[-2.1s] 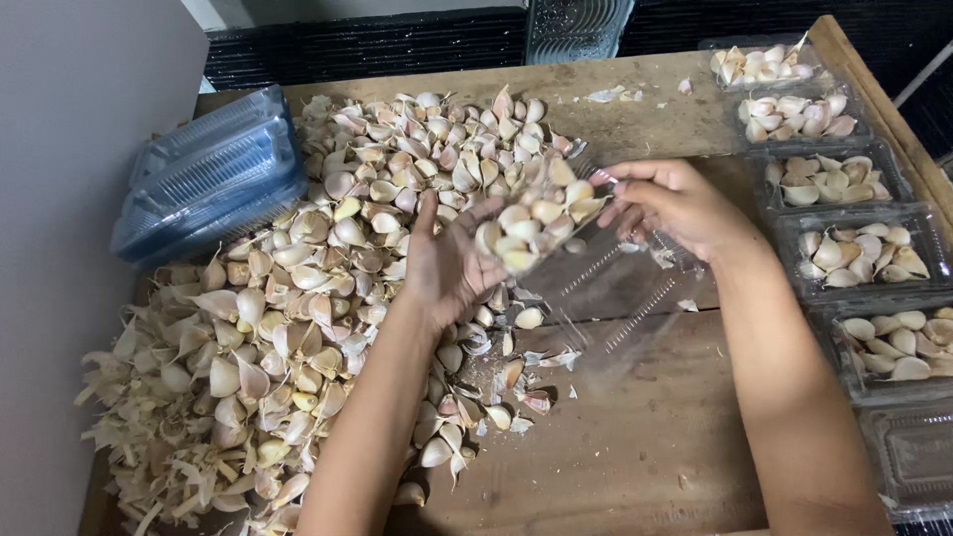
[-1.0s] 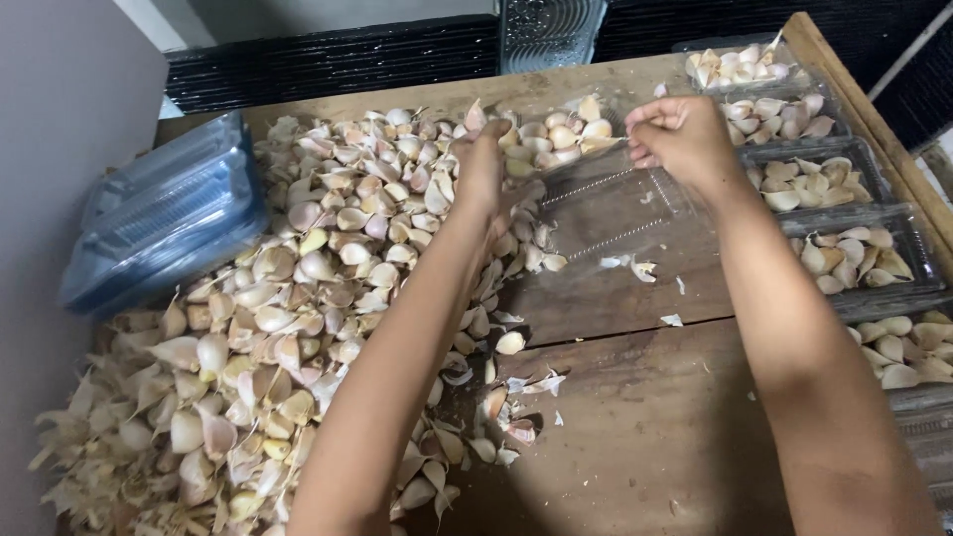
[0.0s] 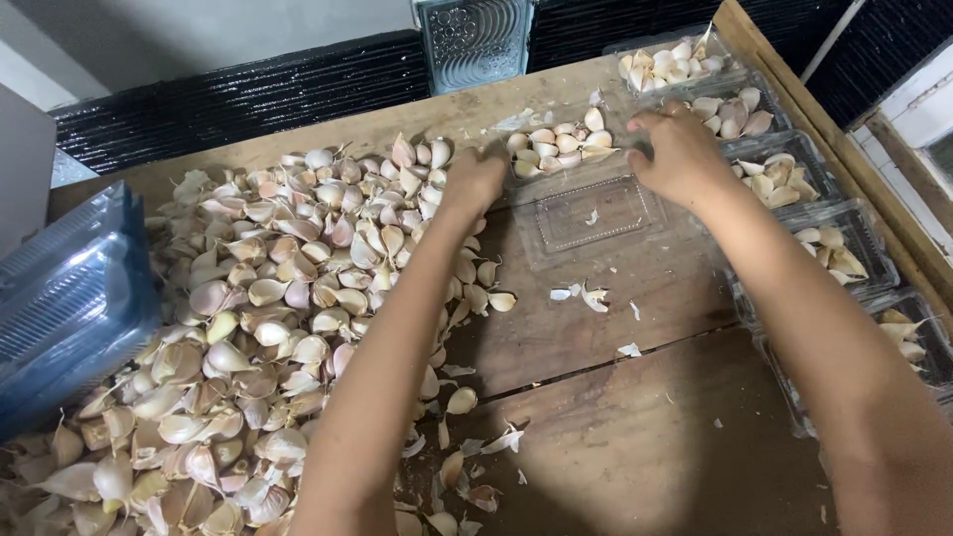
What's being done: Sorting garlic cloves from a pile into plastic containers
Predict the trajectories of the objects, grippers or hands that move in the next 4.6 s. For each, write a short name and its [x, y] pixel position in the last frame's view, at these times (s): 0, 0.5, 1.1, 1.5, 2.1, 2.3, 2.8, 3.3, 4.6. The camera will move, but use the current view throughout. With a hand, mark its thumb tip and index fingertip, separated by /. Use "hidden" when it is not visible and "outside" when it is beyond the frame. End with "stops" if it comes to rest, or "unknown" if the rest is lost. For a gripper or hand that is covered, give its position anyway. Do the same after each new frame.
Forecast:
clear clamshell container filled with garlic: [575, 176] [574, 159] [564, 125] [559, 120] [550, 118] [513, 110] [569, 128] stops
left hand: [503, 148]/[488, 159] [512, 177]/[509, 178] [504, 154]/[507, 126] [503, 156]/[512, 134] [495, 151]/[489, 96] [456, 156]/[448, 98] [265, 245]/[236, 188] [196, 265]/[161, 214] [91, 358]/[100, 349]
right hand: [631, 158]/[629, 130] [623, 163]/[622, 149] [604, 144]/[613, 118] [603, 138]/[611, 103] [579, 137]/[574, 95] [491, 148]/[474, 117] [216, 437]/[195, 295] [134, 520]/[93, 357] [100, 353]/[94, 339]

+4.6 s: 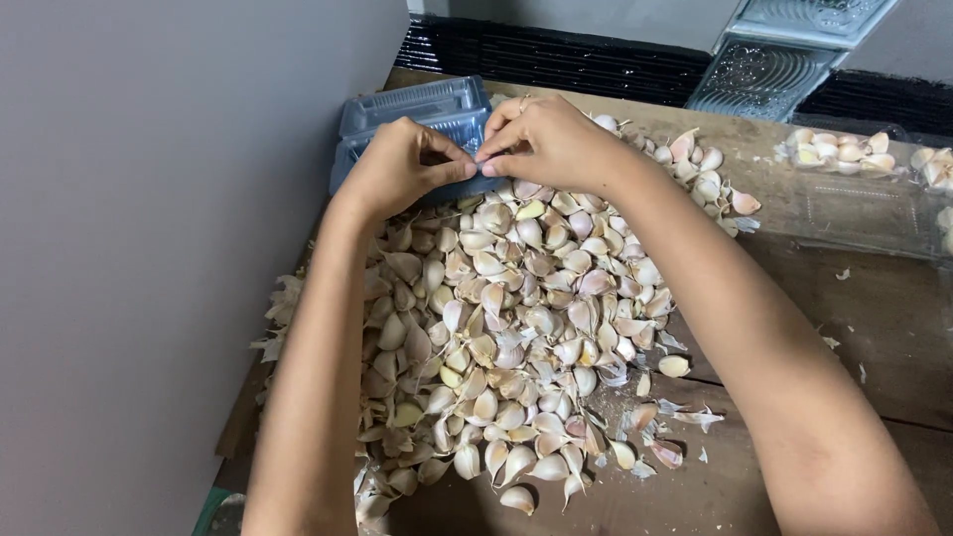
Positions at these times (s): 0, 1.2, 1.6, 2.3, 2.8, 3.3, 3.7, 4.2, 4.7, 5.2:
empty clear clamshell container: hidden hidden hidden [425, 131] [458, 100] [616, 34] [783, 146] [765, 177] [742, 168] [732, 163]
nested clear clamshell containers: hidden hidden hidden [422, 130] [453, 100] [610, 30] [779, 140] [762, 171] [740, 163] [730, 158]
left hand: [476, 172]/[478, 170] [470, 170]/[467, 174] [460, 150]/[465, 150] [462, 152]/[467, 154] [457, 132]/[440, 86] [626, 56]/[621, 71] [793, 196]/[743, 131] [814, 298]/[676, 139] [772, 292]/[679, 126] [747, 277]/[667, 124]
right hand: [483, 171]/[474, 161] [486, 170]/[478, 168] [496, 175]/[501, 174] [498, 144]/[495, 154] [514, 63]/[505, 89] [702, 112]/[695, 94] [836, 263]/[823, 219] [799, 309]/[777, 263] [785, 303]/[757, 266] [765, 303]/[742, 262]

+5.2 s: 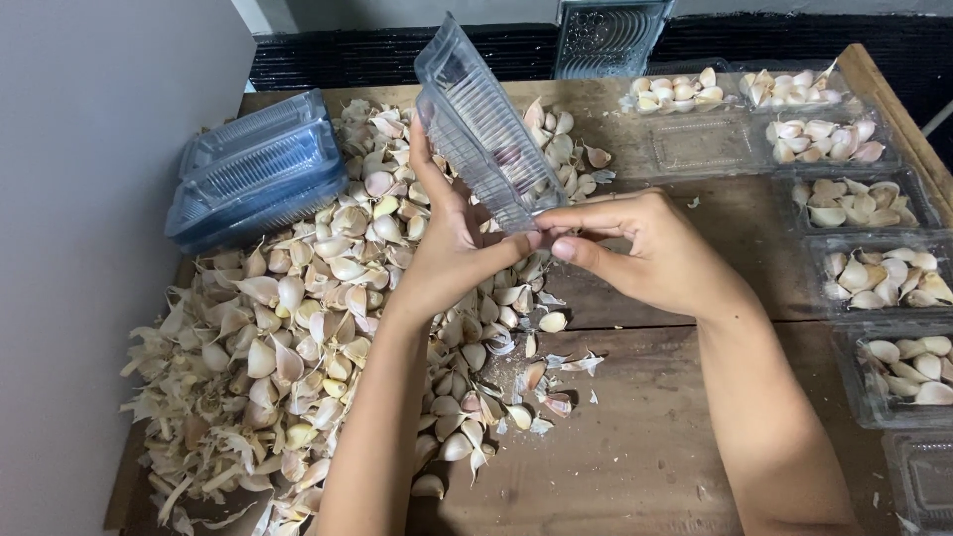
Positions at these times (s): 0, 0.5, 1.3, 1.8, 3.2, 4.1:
empty clear clamshell container: [488, 131] [491, 127] [494, 125] [496, 128] [490, 141] [501, 160]
left hand: [537, 232]/[417, 107] [549, 243]/[417, 105] [543, 245]/[415, 108] [544, 247]/[424, 105] [546, 226]/[439, 141] [535, 229]/[431, 139]
right hand: [556, 252]/[535, 219] [554, 265]/[539, 224] [556, 270]/[542, 228] [557, 262]/[543, 226] [552, 245]/[533, 221] [556, 211]/[535, 209]

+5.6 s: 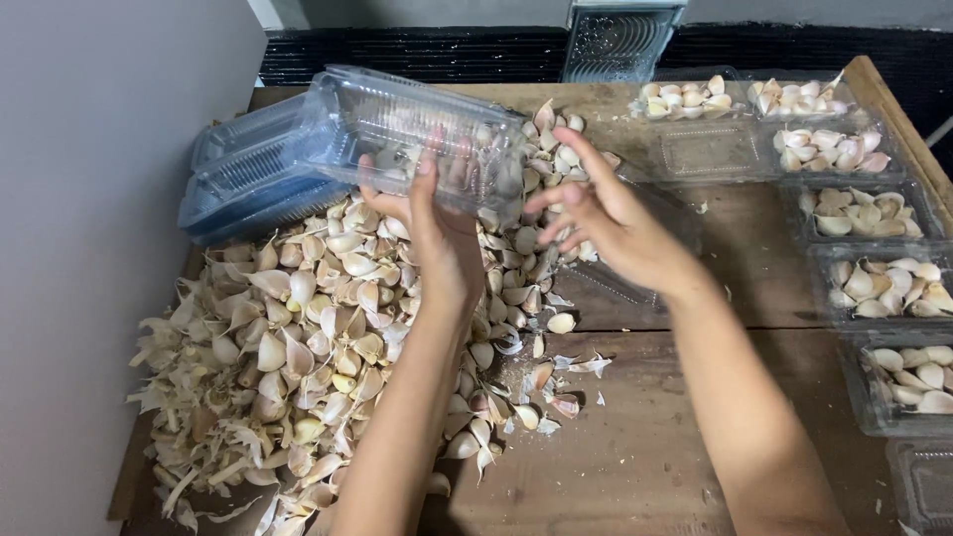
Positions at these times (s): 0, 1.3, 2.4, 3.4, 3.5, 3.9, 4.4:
empty clear clamshell container: [637, 241] [627, 237] [627, 237] [645, 245] [650, 248] [682, 254] [672, 262]
nested clear clamshell containers: [410, 141] [249, 143] [284, 152] stops
left hand: [426, 173]/[353, 163] [271, 153]/[223, 124] [276, 144]/[231, 96] [585, 277]/[572, 262] [592, 276]/[579, 272] [615, 324]/[633, 308] [612, 324]/[601, 336]
right hand: [564, 188]/[556, 129] [322, 130]/[304, 115] [342, 125]/[349, 95] [670, 247]/[683, 200] [673, 241]/[679, 195] [731, 255]/[734, 189] [698, 270]/[701, 223]

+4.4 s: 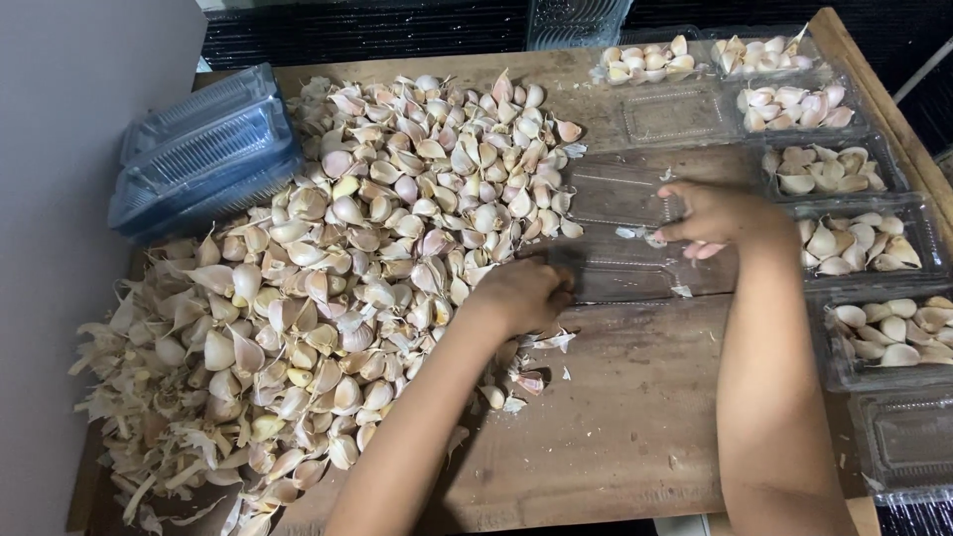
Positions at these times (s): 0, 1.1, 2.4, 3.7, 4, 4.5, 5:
empty clear clamshell container: [625, 232] [600, 232] stops
left hand: [569, 300]/[561, 312] [458, 262]/[474, 212] [512, 255]/[510, 221] [482, 269]/[491, 220] [494, 263]/[498, 205] stops
right hand: [657, 239]/[661, 191] [506, 249]/[486, 224] [513, 233]/[499, 210] [510, 237]/[491, 221] [506, 228]/[495, 221] [495, 230]/[482, 220] [516, 228]/[503, 225]

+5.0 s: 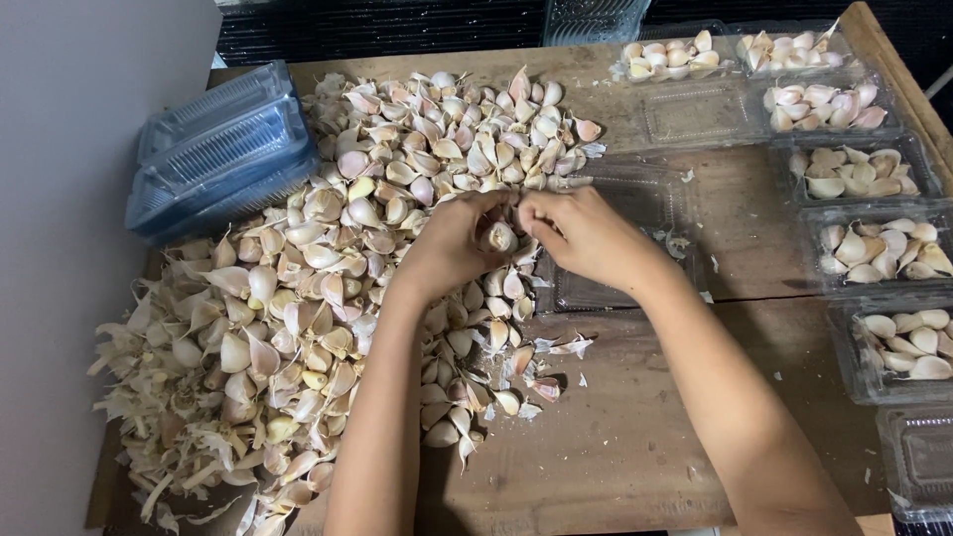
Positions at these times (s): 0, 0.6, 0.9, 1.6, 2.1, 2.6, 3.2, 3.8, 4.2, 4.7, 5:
white garlic clove: [502, 237] [562, 241] [569, 240] [564, 208] [557, 206] [551, 209] [550, 212] [582, 273] [591, 273] stops
left hand: [515, 268]/[523, 208] [562, 267]/[561, 215] [571, 255]/[565, 227] [559, 216]/[560, 200] [550, 213]/[552, 198] [552, 211]/[552, 223] [549, 196]/[549, 215] [564, 273]/[565, 238] [537, 253]/[546, 226] [491, 307]/[504, 266] [481, 291]/[498, 274]
right hand: [534, 233]/[521, 229] [572, 254]/[558, 233] [584, 258]/[566, 237] [565, 226]/[556, 206] [548, 225]/[550, 202] [550, 226]/[546, 200] [540, 225]/[545, 200] [578, 259]/[576, 258] [589, 251]/[591, 250] [530, 335]/[521, 308] [517, 318]/[519, 308]

